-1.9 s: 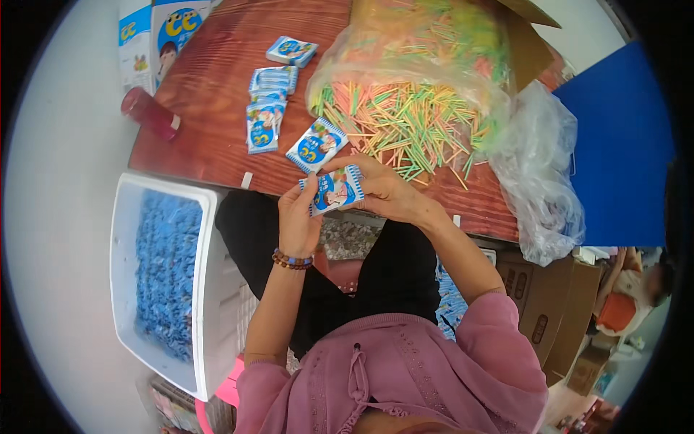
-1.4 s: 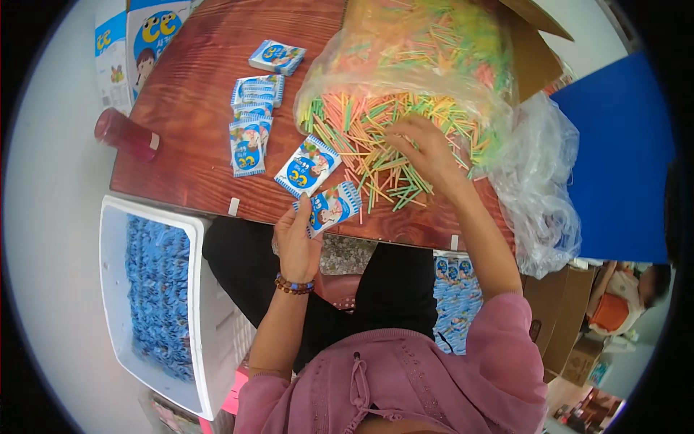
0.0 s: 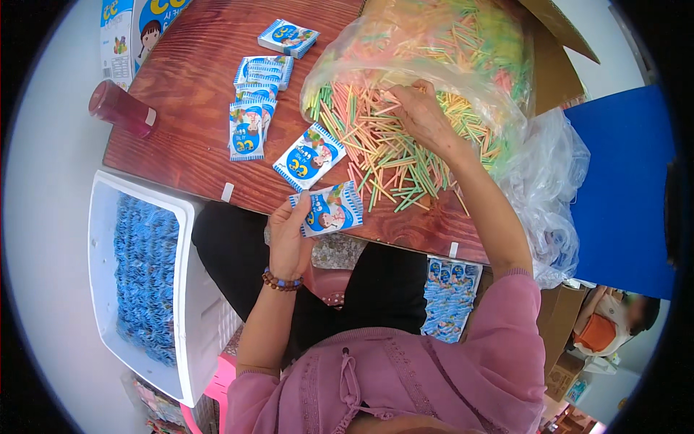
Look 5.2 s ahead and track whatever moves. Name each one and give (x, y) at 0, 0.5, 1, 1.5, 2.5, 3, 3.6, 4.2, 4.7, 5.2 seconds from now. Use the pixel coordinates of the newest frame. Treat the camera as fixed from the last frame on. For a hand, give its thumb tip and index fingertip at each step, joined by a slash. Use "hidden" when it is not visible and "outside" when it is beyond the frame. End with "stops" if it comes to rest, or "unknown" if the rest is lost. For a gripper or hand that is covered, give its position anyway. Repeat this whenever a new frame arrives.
blue and white candy packet: (329, 210) (322, 208) (328, 203) (369, 159) (362, 153) (360, 146) (362, 148) (243, 144) (247, 137) (248, 141)
bunch of colorful candy sticks: (390, 102) (430, 121) (423, 139) (436, 131) (407, 136) (411, 141) hidden hidden hidden hidden
left hand: (303, 194)/(316, 193) (299, 195)/(312, 189) (302, 191)/(316, 186) (339, 147)/(351, 148) (332, 148)/(342, 142) (326, 144)/(341, 133) (321, 145)/(338, 127) (236, 150)/(236, 142) (262, 149)/(245, 133) (300, 151)/(285, 145)
right hand: (397, 108)/(388, 94) (420, 120)/(415, 111) (415, 135)/(412, 126) (450, 119)/(431, 116) (408, 135)/(385, 115) (407, 134)/(385, 108) (391, 130)/(384, 140) (251, 123)/(260, 131) (357, 107)/(364, 111) (398, 118)/(401, 114)

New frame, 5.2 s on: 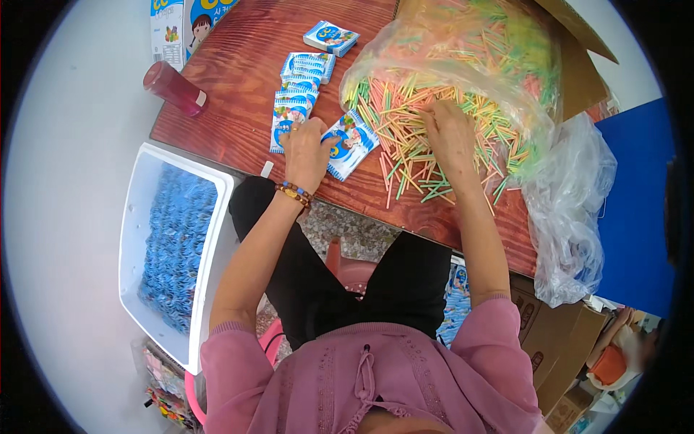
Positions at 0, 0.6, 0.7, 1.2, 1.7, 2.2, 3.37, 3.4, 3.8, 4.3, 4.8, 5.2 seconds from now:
blue and white candy packet: (348, 144) (356, 141) (359, 144) (366, 159) (368, 163) (356, 154) (356, 159) (358, 159) (360, 162) (362, 161) (406, 149) (406, 153)
bunch of colorful candy sticks: hidden hidden hidden hidden hidden hidden (460, 110) (462, 113) (454, 123) (428, 131) (473, 120) (465, 134)
left hand: (337, 139)/(323, 133) (352, 133)/(349, 125) (353, 135)/(352, 130) (353, 147)/(358, 144) (352, 148)/(360, 146) (340, 145)/(350, 152) (346, 148)/(354, 151) (345, 148)/(353, 151) (346, 149)/(354, 154) (345, 149)/(353, 152) (383, 138)/(392, 145) (386, 142)/(393, 145)
right hand: (429, 114)/(432, 111) (377, 133)/(377, 136) (382, 135)/(382, 139) (388, 155)/(390, 162) (383, 180)/(376, 166) (421, 121)/(427, 100) (448, 112)/(445, 102) (450, 115)/(445, 105) (446, 123)/(440, 120) (421, 131)/(420, 128) (483, 107)/(477, 104) (461, 124)/(457, 124)

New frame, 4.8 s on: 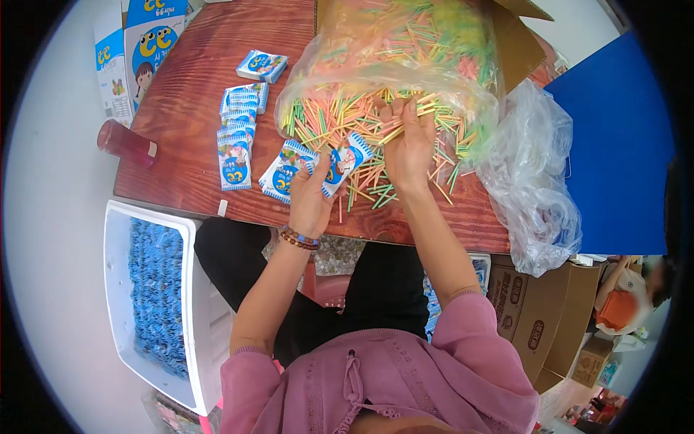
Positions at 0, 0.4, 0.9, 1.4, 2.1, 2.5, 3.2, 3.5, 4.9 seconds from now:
blue and white candy packet: (343, 162) (344, 166) (343, 167) (342, 167) (347, 161) (346, 157) (329, 162) (332, 155) (232, 166)
bunch of colorful candy sticks: (406, 117) (394, 134) (394, 146) (396, 145) (385, 138) hidden hidden hidden hidden
left hand: (322, 155)/(333, 160) (326, 159)/(334, 159) (321, 160)/(328, 157) (321, 161)/(328, 158) (329, 156)/(336, 147) (327, 152)/(338, 143) (311, 153)/(329, 138) (307, 156)/(322, 141) (284, 177)/(268, 170)
right hand: (413, 101)/(407, 100) (388, 125)/(386, 126) (397, 135)/(392, 135) (403, 135)/(398, 135) (378, 136)/(362, 129) (368, 134)/(350, 120) (355, 141)/(347, 128) (351, 140)/(345, 134) (324, 185)/(333, 179)

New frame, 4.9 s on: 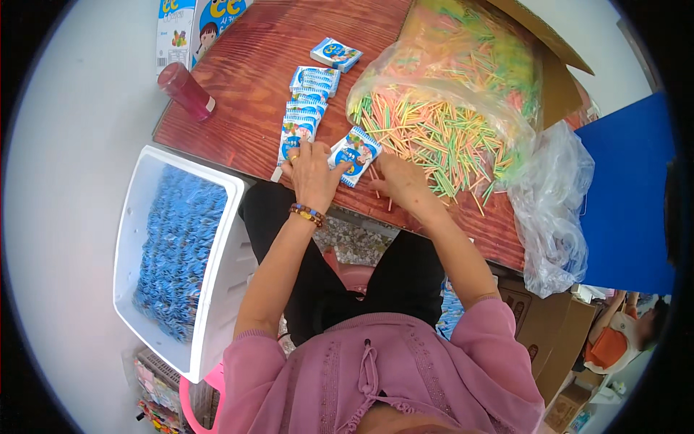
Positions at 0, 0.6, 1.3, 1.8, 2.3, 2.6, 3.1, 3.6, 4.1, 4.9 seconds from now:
blue and white candy packet: (355, 155) (350, 150) (375, 218) (372, 221) (386, 213) (382, 206) (372, 212) (373, 211) (376, 207) (415, 157)
bunch of colorful candy sticks: hidden hidden hidden hidden hidden hidden hidden hidden (458, 144) (484, 132)
left hand: (340, 161)/(328, 151) (335, 142)/(331, 136) (364, 214)/(368, 209) (359, 216)/(363, 212) (369, 200)/(378, 203) (364, 197)/(375, 200) (354, 199)/(366, 204) (357, 198)/(368, 203) (358, 194)/(369, 196) (393, 150)/(404, 155)
right hand: (376, 176)/(385, 173) (404, 180)/(406, 178) (395, 217)/(390, 211) (390, 224)/(384, 220) (398, 235)/(396, 218) (424, 217)/(417, 204) (451, 139)/(459, 142) (443, 142)/(454, 141) (454, 141)/(462, 143) (484, 125)/(458, 119)

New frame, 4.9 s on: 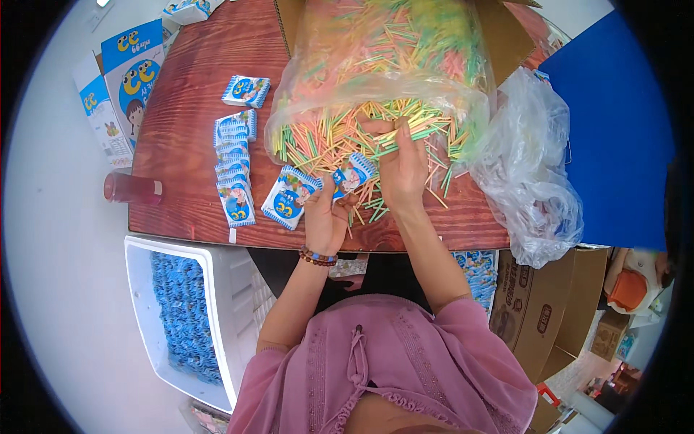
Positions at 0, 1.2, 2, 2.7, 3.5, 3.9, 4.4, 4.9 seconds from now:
blue and white candy packet: (350, 176) (338, 178) (344, 187) (332, 185) (288, 204) (241, 205) (242, 204) (239, 196)
left hand: (324, 178)/(337, 178) (314, 180)/(328, 172) (320, 186)/(336, 177) (310, 186)/(320, 174) (292, 210)/(291, 202) (249, 230)/(231, 221) (257, 220)/(238, 210) (254, 211)/(230, 202)
right hand: (407, 125)/(377, 127) (429, 159)/(425, 146) (418, 170)/(417, 163) (359, 190)/(354, 178) (288, 201)/(287, 197) (241, 199)/(246, 183) (301, 182)/(302, 162) (303, 165)/(302, 165)

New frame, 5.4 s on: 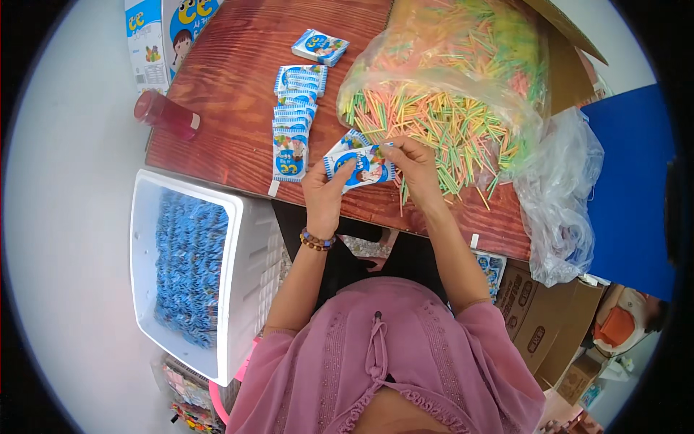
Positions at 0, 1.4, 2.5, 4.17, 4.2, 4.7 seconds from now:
blue and white candy packet: (359, 167) (388, 195) (389, 199) (416, 156) (417, 154) (412, 174)
left hand: (352, 165)/(349, 155) (362, 185)/(371, 186) (367, 189)/(375, 189) (392, 148)/(403, 146) (391, 148)/(403, 146) (385, 164)/(395, 165)
right hand: (388, 147)/(384, 149) (440, 146)/(443, 136) (436, 134)/(441, 125) (450, 142)/(433, 126) (446, 143)/(428, 127) (475, 140)/(479, 140)

